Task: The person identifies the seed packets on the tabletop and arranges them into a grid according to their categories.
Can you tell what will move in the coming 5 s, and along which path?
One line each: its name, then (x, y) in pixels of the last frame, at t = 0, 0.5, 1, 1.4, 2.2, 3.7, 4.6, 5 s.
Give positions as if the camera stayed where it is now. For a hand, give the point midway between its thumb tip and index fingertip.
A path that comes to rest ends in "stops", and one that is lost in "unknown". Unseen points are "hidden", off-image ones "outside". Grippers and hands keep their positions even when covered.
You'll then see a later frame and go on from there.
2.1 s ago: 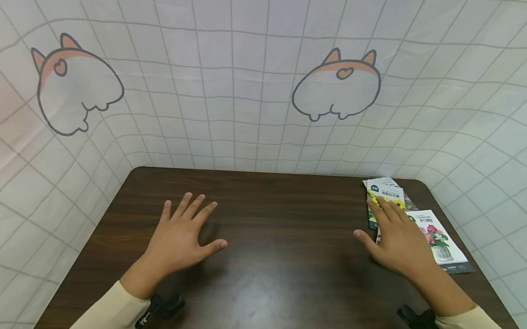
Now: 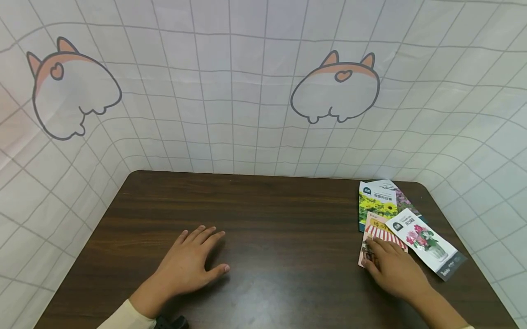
pink seed packet with striped awning illustration: (382, 241) (370, 238) (357, 237) (341, 239) (331, 244) (272, 261) (255, 266) (252, 268)
yellow sunflower seed packet: (378, 207) (364, 203) (349, 202) (343, 203) (345, 209) stops
white seed packet with pink potted flowers: (425, 242) (409, 233) stops
left hand: (227, 245) (230, 245) (232, 247) (232, 248) (233, 250) (241, 260) (244, 266) (242, 269)
right hand: (360, 248) (348, 244) (336, 243) (326, 245) (323, 252) (270, 271) (253, 276) (252, 276)

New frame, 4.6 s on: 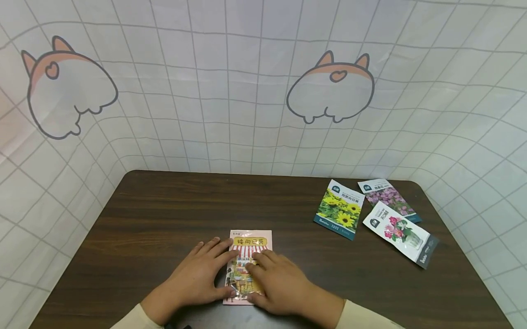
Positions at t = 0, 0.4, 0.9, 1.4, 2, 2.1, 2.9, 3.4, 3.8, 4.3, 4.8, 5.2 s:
yellow sunflower seed packet: (339, 209) (339, 209) (339, 209) (339, 209) (339, 207) (339, 207) (336, 210) (329, 218) (324, 228) (317, 242) (311, 254) (311, 259)
right hand: (247, 275) (246, 275) (268, 255) (309, 231) (333, 220) (334, 219) (333, 224) (328, 233) (324, 244) (320, 258) (315, 272) (314, 276)

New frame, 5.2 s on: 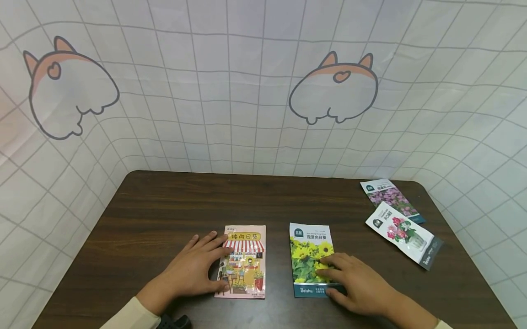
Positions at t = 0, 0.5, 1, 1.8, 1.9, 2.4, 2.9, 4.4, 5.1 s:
white seed packet with pink potted flowers: (403, 234) (403, 234) (403, 234) (403, 234) (403, 234) (402, 233) (396, 231) (357, 213) (343, 203)
right hand: (317, 277) (317, 278) (318, 274) (356, 237) (364, 235) (386, 236) (386, 236) (354, 218) (340, 209)

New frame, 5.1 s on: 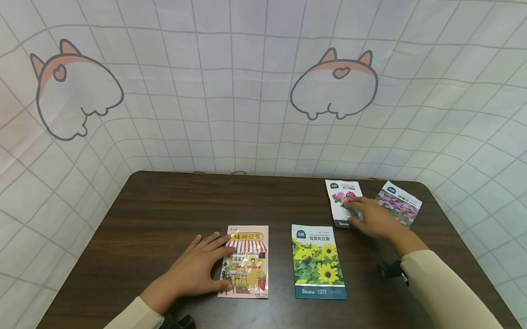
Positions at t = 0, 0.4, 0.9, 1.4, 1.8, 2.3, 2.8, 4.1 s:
white seed packet with pink potted flowers: (346, 203) (338, 199) (324, 196) (310, 196) (297, 197) (282, 197) (269, 197) (248, 197)
right hand: (342, 209) (335, 206) (319, 204) (305, 203) (293, 204) (279, 205) (265, 204) (245, 205)

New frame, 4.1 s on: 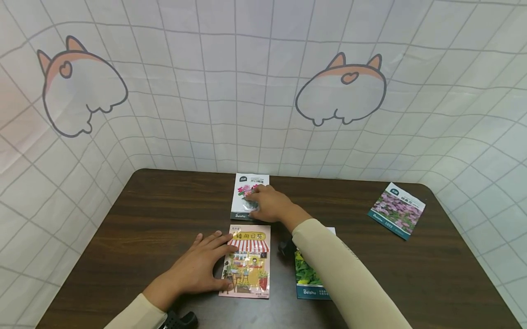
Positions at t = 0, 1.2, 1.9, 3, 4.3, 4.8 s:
purple flower seed packet: (398, 210) (398, 210) (398, 210) (396, 210) (381, 206) (360, 203)
right hand: (247, 204) (248, 202) (291, 189) (381, 208) (382, 214) (363, 211)

